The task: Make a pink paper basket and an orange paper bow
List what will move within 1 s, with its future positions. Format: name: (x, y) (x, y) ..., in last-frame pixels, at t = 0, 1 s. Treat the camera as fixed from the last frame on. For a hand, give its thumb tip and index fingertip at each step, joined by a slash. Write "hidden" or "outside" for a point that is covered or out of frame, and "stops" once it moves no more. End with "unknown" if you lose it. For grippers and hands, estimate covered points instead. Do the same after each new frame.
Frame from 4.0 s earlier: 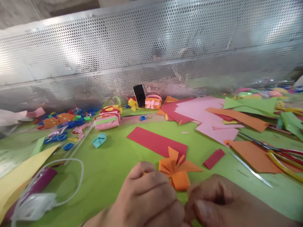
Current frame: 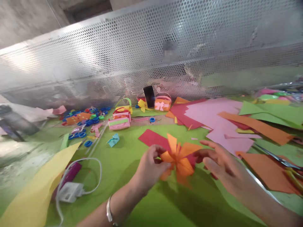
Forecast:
orange paper bow: (178, 160) (182, 169)
left hand: (171, 164)/(166, 155) (189, 174)/(187, 173)
right hand: (201, 156)/(198, 144) (200, 160)/(191, 152)

